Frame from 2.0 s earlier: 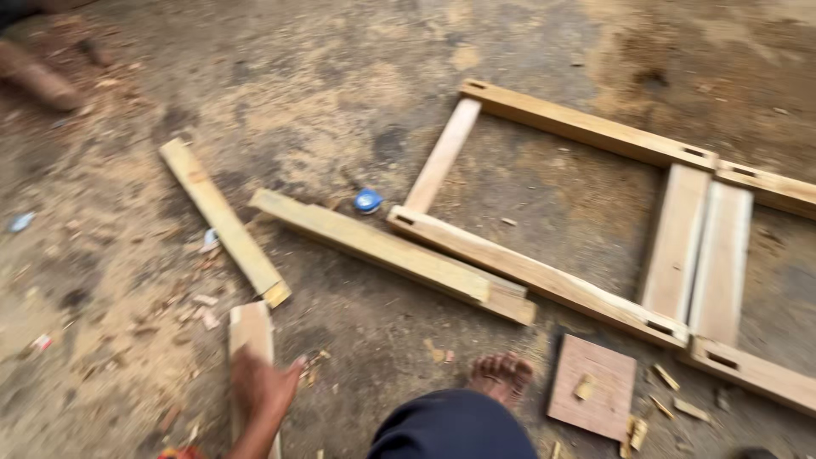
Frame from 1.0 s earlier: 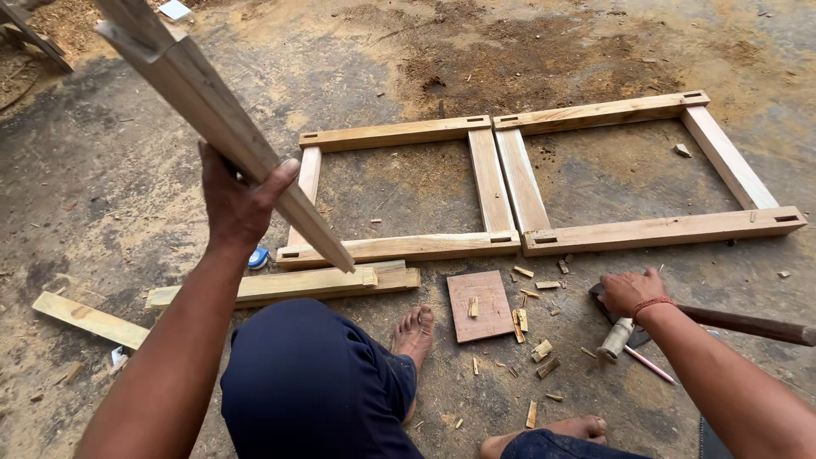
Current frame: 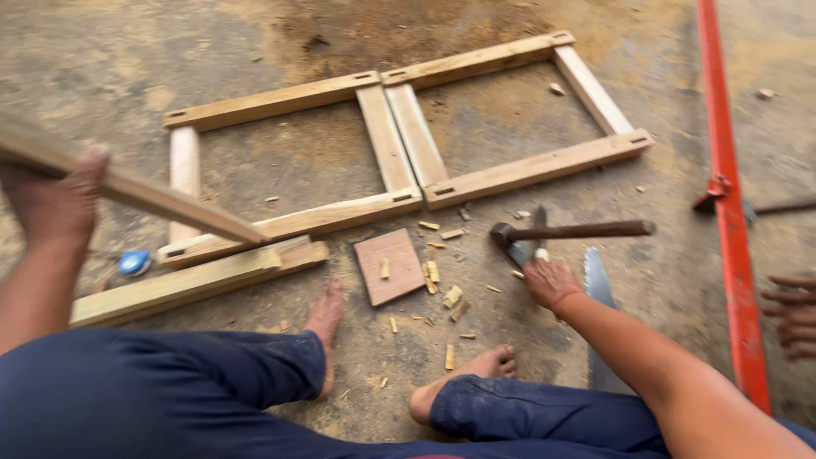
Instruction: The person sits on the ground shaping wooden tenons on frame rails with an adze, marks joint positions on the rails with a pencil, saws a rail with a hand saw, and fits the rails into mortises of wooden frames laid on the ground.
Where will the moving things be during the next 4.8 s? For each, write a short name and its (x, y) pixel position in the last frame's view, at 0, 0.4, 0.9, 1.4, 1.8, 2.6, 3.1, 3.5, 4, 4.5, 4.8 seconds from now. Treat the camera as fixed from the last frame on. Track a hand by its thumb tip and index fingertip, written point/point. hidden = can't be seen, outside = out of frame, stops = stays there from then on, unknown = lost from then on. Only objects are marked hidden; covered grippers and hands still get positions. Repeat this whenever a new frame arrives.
wide wooden rail with tenons: (108, 185) (58, 160) (87, 173) (128, 114) (178, 95) (186, 104) (236, 131) (268, 158) (290, 120) (284, 103) (215, 73)
pink and yellow pencil: (522, 275) (518, 281) (429, 244) (461, 180) (517, 155) (423, 163) (365, 144) (380, 161) (404, 153) (419, 125) (393, 92)
left hand: (111, 158)/outside (137, 165)/(23, 166) (137, 172)/(23, 170) (195, 136)/(102, 122) (243, 119)/(146, 97) (225, 99)/(159, 76) (210, 74)/(205, 100) (222, 102)/(224, 126) (265, 69)/(250, 83) (213, 48)/(251, 66) (89, 12)/outside
right hand: (534, 280)/(537, 279) (537, 275)/(539, 277) (471, 252)/(476, 245) (508, 186)/(522, 189) (579, 174)/(594, 170) (467, 222)/(470, 218) (406, 235)/(406, 223) (413, 253)/(417, 253) (433, 233)/(434, 235) (449, 211)/(452, 197) (412, 208)/(409, 195)

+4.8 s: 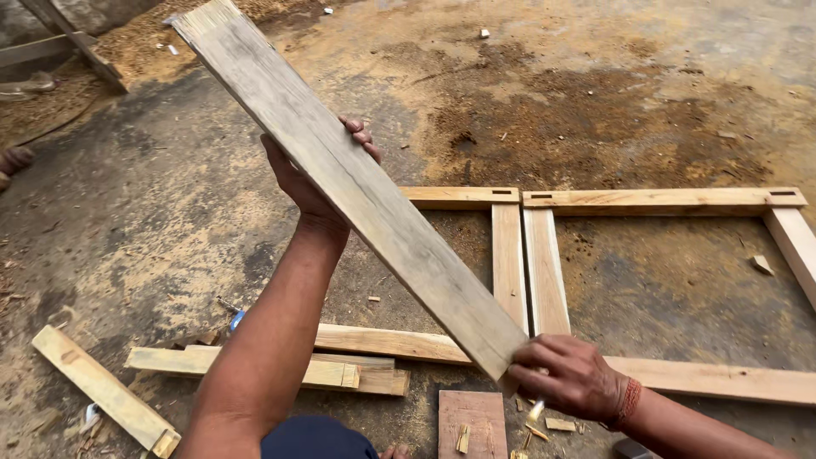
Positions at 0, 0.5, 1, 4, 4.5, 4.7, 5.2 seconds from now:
wide wooden rail with tenons: (351, 189) (373, 229) (459, 156) (575, 144) (596, 146) (593, 139) (546, 60)
pink and yellow pencil: (535, 411) (601, 373) (679, 327) (563, 213) (589, 214) (584, 222) (540, 241)
left hand: (261, 137)/(344, 110) (279, 148)/(314, 137) (344, 70)/(383, 70) unknown
right hand: (514, 383)/(515, 368) (559, 409)/(548, 399) (627, 306)/(636, 269) (552, 221)/(553, 214) (571, 224)/(568, 218) (571, 234)/(572, 229) (523, 247)/(529, 242)

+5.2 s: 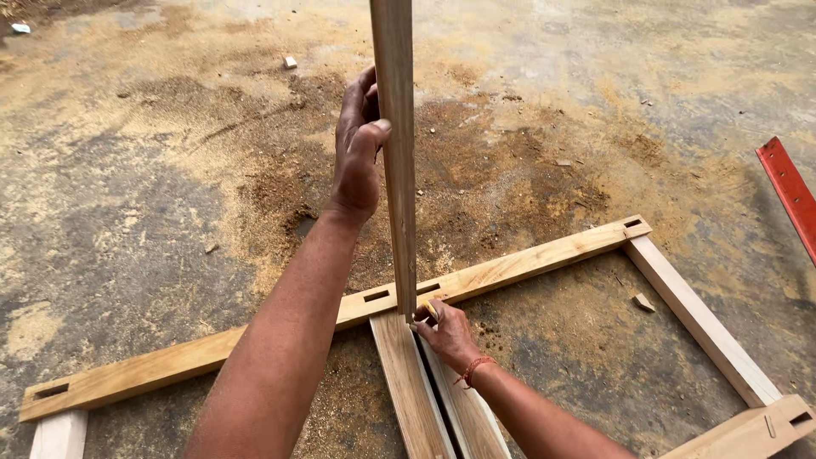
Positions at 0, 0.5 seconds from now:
wide wooden rail with tenons: (396, 128) (379, 116)
pink and yellow pencil: (430, 311) (438, 296)
left hand: (389, 127)/(381, 68) (404, 122)/(395, 137)
right hand: (414, 325)/(418, 316) (422, 307)/(427, 292)

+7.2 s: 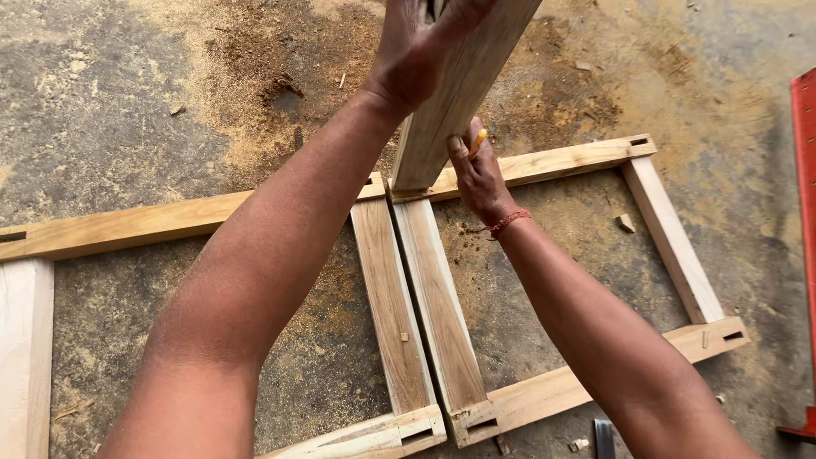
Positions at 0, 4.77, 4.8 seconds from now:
pink and yellow pencil: (477, 143) (407, 212) (407, 212)
right hand: (456, 139)/(452, 115) (386, 198)/(393, 198) (386, 198)/(392, 198)

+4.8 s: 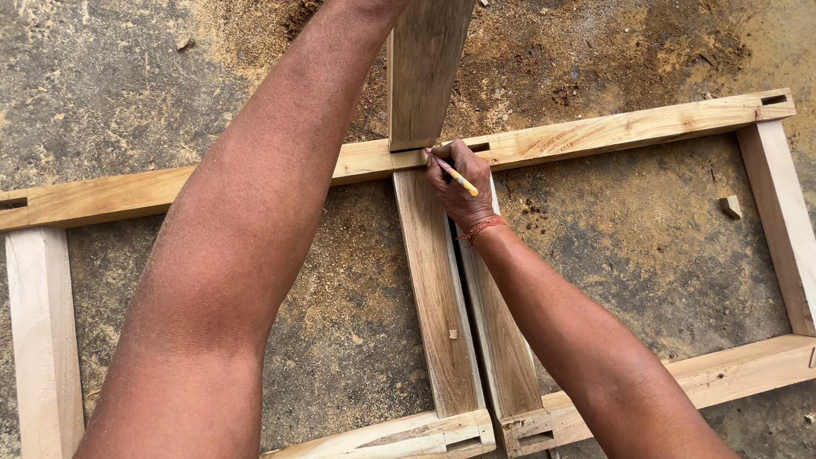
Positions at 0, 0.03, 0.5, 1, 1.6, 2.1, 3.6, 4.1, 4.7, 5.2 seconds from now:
wide wooden rail with tenons: hidden hidden hidden (446, 34) (370, 403) (279, 404) outside outside (418, 399) (442, 421)
pink and yellow pencil: (454, 175) (454, 175) (453, 175) (504, 198) (545, 281) (590, 371) stops
hand saw: hidden hidden hidden hidden outside outside outside outside outside (610, 415)
right hand: (430, 156)/(437, 156) (429, 156)/(437, 157) (429, 158)/(436, 157) (478, 201)/(478, 225) (607, 295)/(611, 270) (467, 451)/(440, 412) outside/(588, 444) (590, 440)/(590, 422) (573, 430)/(576, 424) outside

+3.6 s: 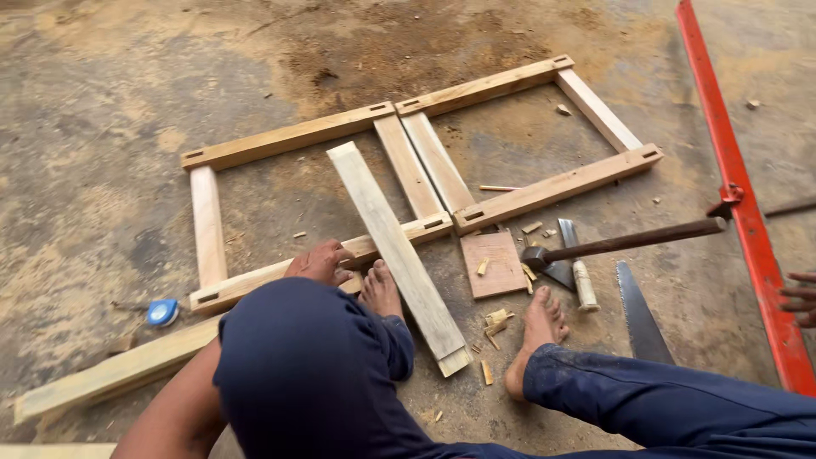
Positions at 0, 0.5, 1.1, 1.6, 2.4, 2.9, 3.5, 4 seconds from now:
wide wooden rail with tenons: (398, 255) (398, 255) (418, 263) (440, 285) (423, 296) (416, 296) (419, 294) (430, 294)
hand saw: (644, 321) (655, 306) (742, 295) (488, 156) (392, 224) (384, 218) (398, 236) (422, 253)
left hand: (350, 277)/(351, 259) (323, 212)/(316, 203) (363, 173)/(341, 165) (387, 209)/(376, 189) (370, 211)/(367, 216) stops
right hand: (547, 289)/(559, 297) (552, 281)/(561, 290) (565, 324)/(576, 336) (543, 221)/(528, 190) (430, 284)/(433, 257) (413, 279)/(415, 251) (428, 290)/(426, 266) (454, 307)/(451, 274)

